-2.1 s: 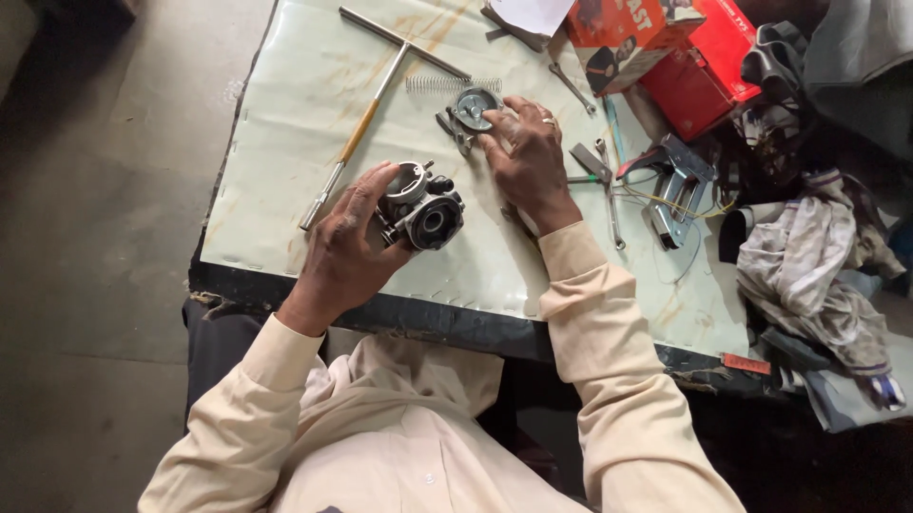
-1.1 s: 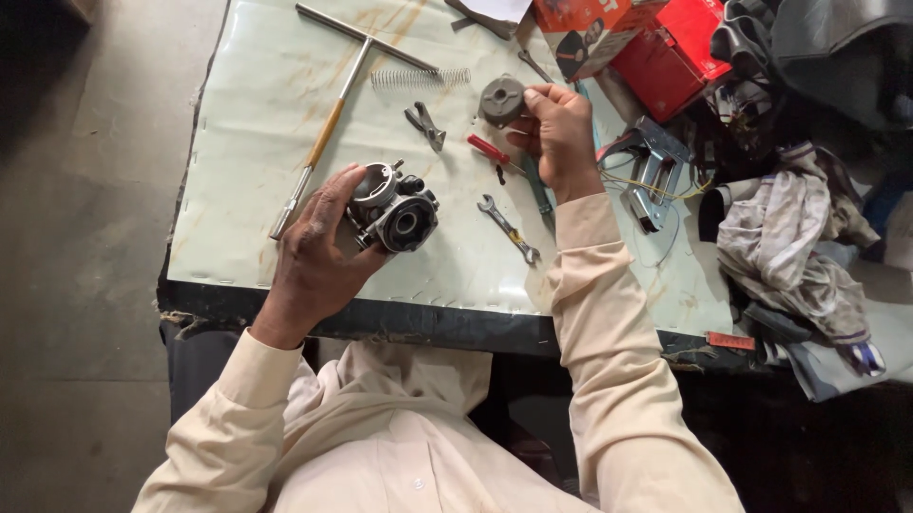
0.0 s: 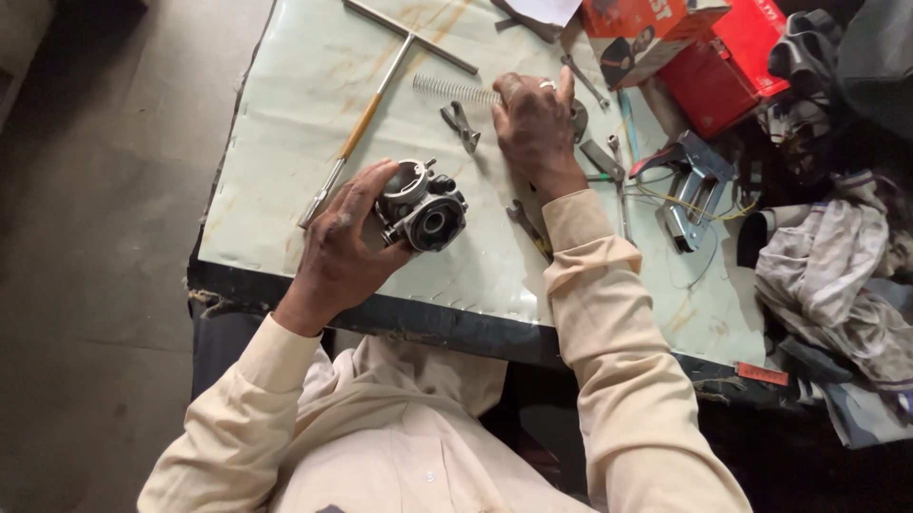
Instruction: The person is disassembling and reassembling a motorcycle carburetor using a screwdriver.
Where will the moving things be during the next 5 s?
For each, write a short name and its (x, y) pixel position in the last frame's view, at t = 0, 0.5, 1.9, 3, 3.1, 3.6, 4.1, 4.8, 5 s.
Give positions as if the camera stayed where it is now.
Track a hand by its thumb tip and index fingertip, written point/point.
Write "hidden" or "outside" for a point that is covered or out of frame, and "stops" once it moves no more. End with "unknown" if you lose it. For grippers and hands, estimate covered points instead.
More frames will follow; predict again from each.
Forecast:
metal carburetor body: (422, 208) (426, 206) (425, 215) (433, 175) stops
long coil spring: (459, 90) (527, 62) (426, 173) (532, 138) (516, 147) (411, 172) (382, 191) (427, 165) (451, 178)
left hand: (416, 237)/(391, 160) (397, 244)/(384, 156) (392, 180)/(379, 149) (454, 211)/(420, 150) (455, 209)/(423, 149) (452, 203)/(414, 146) (467, 214)/(424, 154) (453, 207)/(422, 154) (454, 211)/(424, 152)
right hand: (493, 105)/(495, 83) (604, 67)/(607, 43) (505, 147)/(500, 127) (605, 107)/(638, 54) (601, 116)/(645, 67) (540, 138)/(563, 115) (495, 147)/(514, 113) (595, 90)/(608, 69) (557, 116)/(575, 94)

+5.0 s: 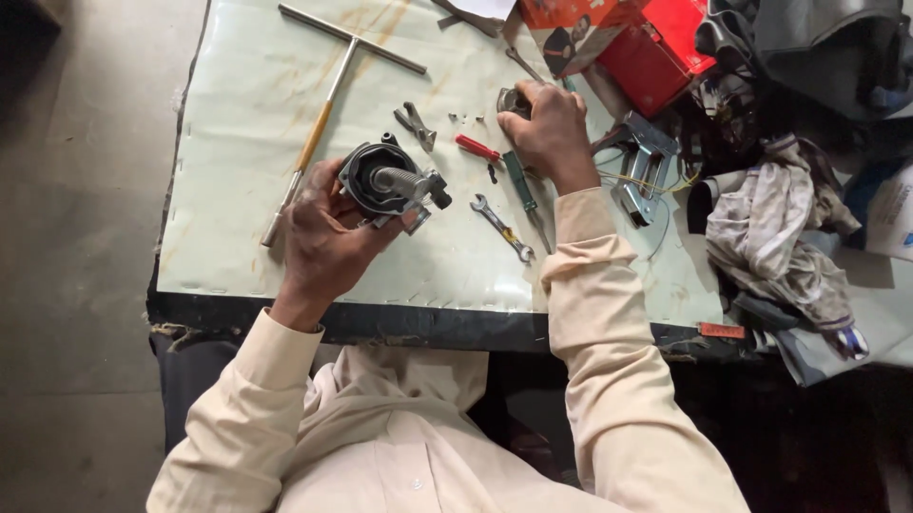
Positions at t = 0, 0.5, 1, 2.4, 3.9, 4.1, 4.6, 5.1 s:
round metal carburetor cap: (515, 105) (528, 64) hidden hidden (192, 109) (262, 85) (314, 59) (301, 73)
long coil spring: (399, 182) (391, 194) (383, 190) (401, 166) (419, 119) (418, 111) (410, 98) (406, 102)
left hand: (409, 216)/(373, 162) (405, 221)/(370, 169) (403, 220)/(370, 167) (411, 217)/(366, 161) (394, 143)/(394, 134) (391, 143)/(388, 134) (390, 140)/(386, 132) (389, 136)/(384, 131)
right hand: (499, 118)/(514, 96) (561, 49)/(509, 54) (580, 94)/(499, 81) (419, 191)/(422, 76) (478, 38)/(448, 14) (482, 27)/(456, 7) (512, 1)/outside (490, 9)/(451, 10)

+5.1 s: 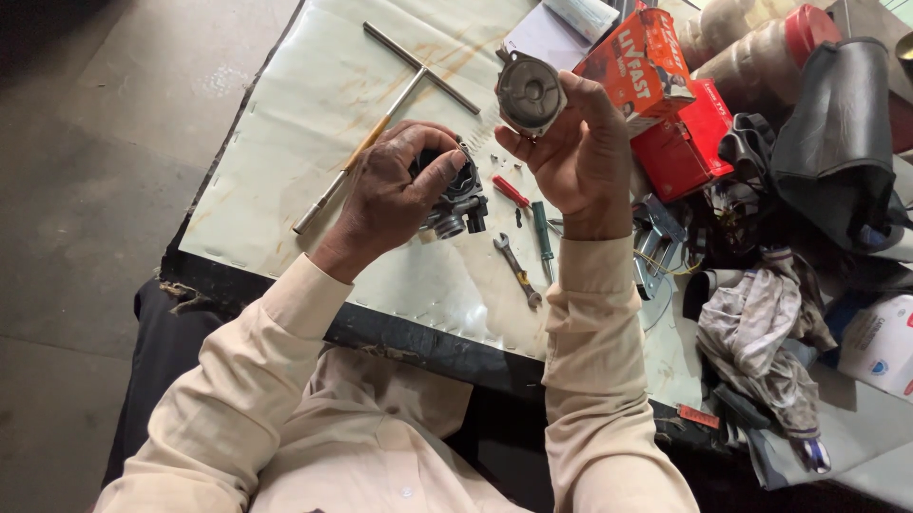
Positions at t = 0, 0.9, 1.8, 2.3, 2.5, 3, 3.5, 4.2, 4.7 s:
round metal carburetor cap: (529, 93) (508, 108) (484, 128) (470, 151) (472, 151) (466, 157) (461, 161) stops
long coil spring: (481, 134) (480, 136) (462, 153) hidden hidden hidden hidden hidden hidden
left hand: (458, 159)/(452, 153) (460, 160)/(454, 154) (462, 211)/(442, 112) (463, 212)/(451, 132) (459, 209)/(447, 131) (461, 211)/(449, 135) (465, 215)/(448, 126) (466, 205)/(450, 130) (465, 205)/(447, 133)
right hand: (576, 78)/(540, 70) (540, 99)/(517, 78) (493, 149)/(489, 102) (477, 173)/(471, 125) (478, 173)/(474, 122) (473, 177)/(467, 130) (459, 186)/(450, 136) (451, 188)/(446, 141) (458, 184)/(448, 136)

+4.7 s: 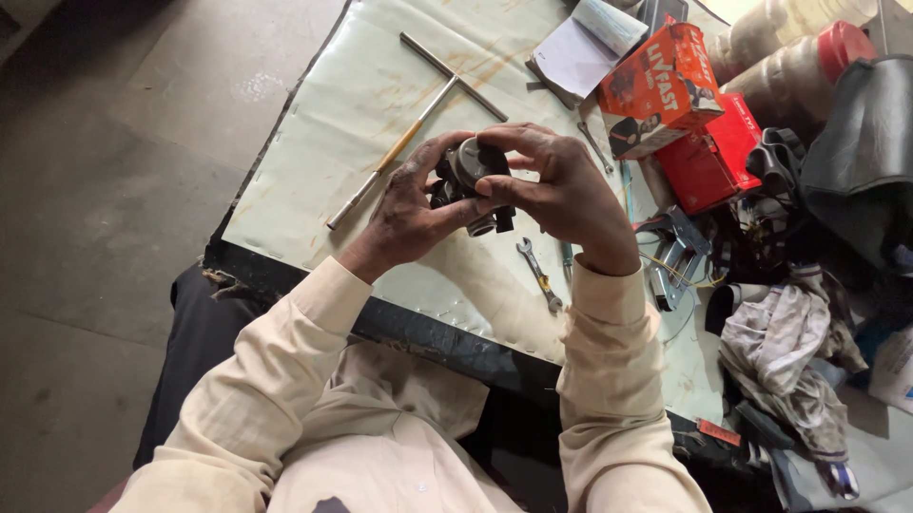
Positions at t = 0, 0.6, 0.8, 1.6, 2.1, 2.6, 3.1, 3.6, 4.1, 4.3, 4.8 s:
metal carburetor body: (469, 190) (467, 193) (466, 192) (468, 192) (473, 193) (468, 199) (455, 188) (451, 195) (457, 198) stops
round metal carburetor cap: (481, 162) (481, 164) (483, 163) (487, 166) (488, 165) (472, 167) (451, 158) (447, 167) (455, 170) (457, 170) (461, 176)
small metal screw: (541, 166) (541, 166) (541, 166) (541, 166) (541, 166) (541, 166) (541, 166) (539, 174) (541, 177) (517, 187) (498, 181)
left hand: (488, 206)/(473, 136) (488, 210)/(470, 138) (487, 210)/(469, 137) (487, 213)/(470, 137) (483, 195)/(475, 137) (488, 168)/(483, 156) (462, 152)/(460, 146) (459, 156)/(456, 151) (463, 159)/(462, 155) (464, 159)/(461, 148) (470, 169)/(469, 154)
right hand: (483, 185)/(474, 138) (482, 188)/(478, 142) (485, 189)/(483, 139) (487, 190)/(485, 144) (492, 191)/(486, 146) (483, 200)/(486, 114) (570, 150)/(573, 142) (540, 178)/(543, 167) (539, 179)/(539, 174) (517, 196)/(514, 183) (496, 194)/(494, 181)

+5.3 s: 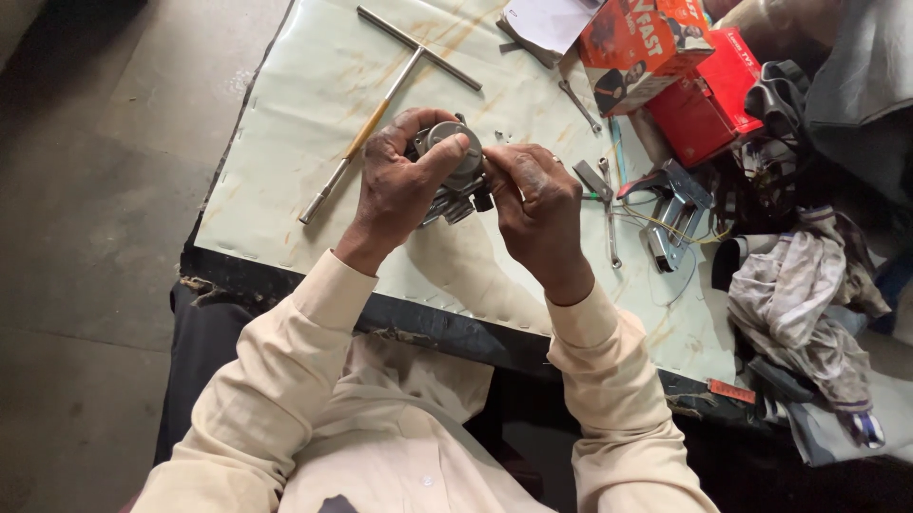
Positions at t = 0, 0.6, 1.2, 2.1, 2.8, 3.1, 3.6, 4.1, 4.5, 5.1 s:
green-handled screwdriver: (569, 223) (569, 223) (569, 223) (569, 223) (569, 223) (569, 223) (569, 223) (572, 210) (626, 83) (534, 102)
left hand: (460, 142)/(459, 129) (458, 139)/(457, 122) (449, 134)/(450, 122) (454, 137)/(453, 127) (458, 141)/(458, 130) (459, 142)/(459, 130) (450, 139)/(455, 128) (451, 138)/(454, 126) (443, 134)/(448, 124) (440, 132)/(444, 120)
right hand: (490, 166)/(488, 151) (499, 155)/(496, 145) (506, 158)/(498, 149) (486, 168)/(482, 154) (489, 168)/(484, 164) (489, 171)/(485, 169) (555, 145)/(559, 141) (549, 179)/(556, 169) (645, 62)/outside (544, 82)/(589, 30)

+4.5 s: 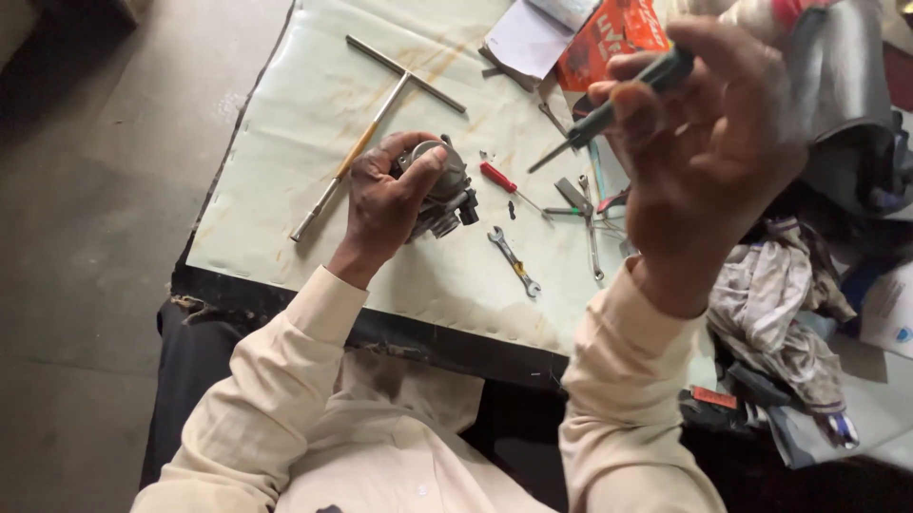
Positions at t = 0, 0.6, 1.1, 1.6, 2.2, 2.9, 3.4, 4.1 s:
green-handled screwdriver: (611, 111) (535, 128) (516, 125) (515, 124) (515, 123) (513, 124) (515, 125) (521, 122)
right hand: (625, 93)/(671, 31) (537, 108)/(576, 64) (520, 108)/(558, 64) (519, 107)/(552, 74) (504, 114)/(545, 64) (509, 113)/(544, 60) (511, 113)/(540, 62) (527, 110)/(557, 43)

